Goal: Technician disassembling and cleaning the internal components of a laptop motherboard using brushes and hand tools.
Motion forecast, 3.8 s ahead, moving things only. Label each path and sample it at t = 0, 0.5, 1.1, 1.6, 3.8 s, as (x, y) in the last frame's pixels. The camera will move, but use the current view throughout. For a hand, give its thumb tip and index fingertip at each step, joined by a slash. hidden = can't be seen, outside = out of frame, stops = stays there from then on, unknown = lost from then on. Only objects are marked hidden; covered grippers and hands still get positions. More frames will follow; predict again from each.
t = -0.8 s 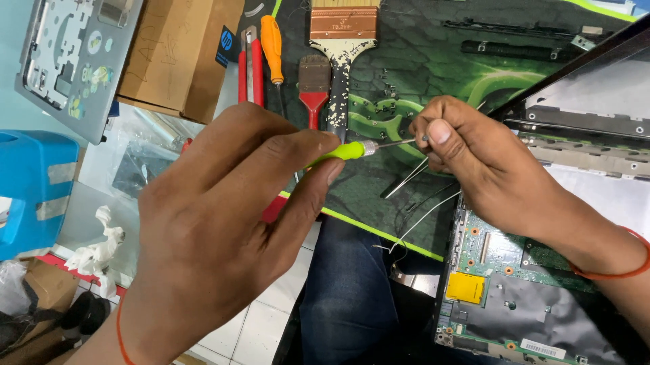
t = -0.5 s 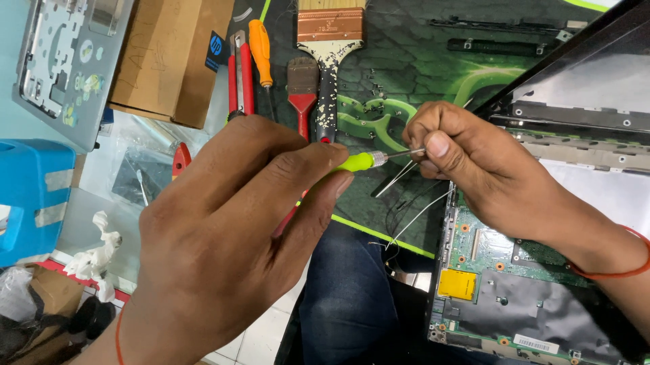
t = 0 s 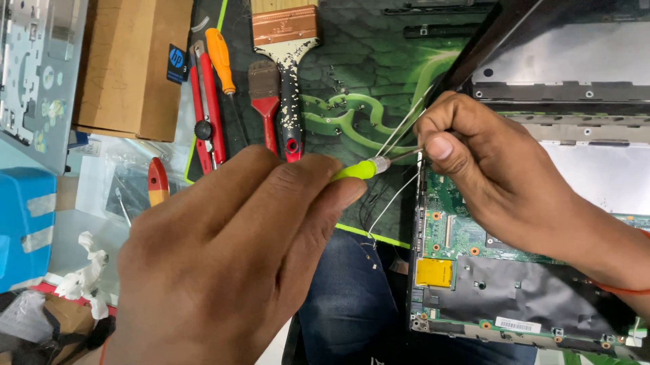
left hand: (349, 191)/(326, 173) (378, 196)/(402, 199) (457, 175)/(457, 165) (461, 180)/(482, 159) (362, 185)/(450, 195)
right hand: (432, 141)/(423, 154) (518, 161)/(464, 142) (507, 168)/(454, 152) (487, 162)/(470, 156) outside

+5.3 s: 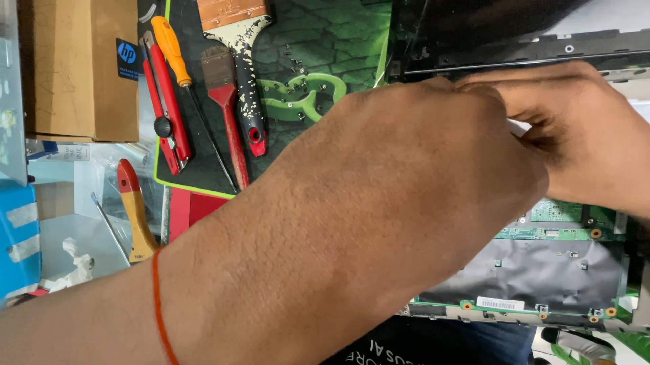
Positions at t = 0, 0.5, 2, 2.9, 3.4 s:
left hand: (444, 194)/(436, 190) (436, 196)/(468, 194) (499, 170)/(460, 131) (437, 153)/(422, 204) (382, 162)/(407, 202)
right hand: (495, 137)/(473, 151) (503, 146)/(514, 156) (525, 170)/(516, 198) (495, 160)/(497, 184) (489, 156)/(473, 176)

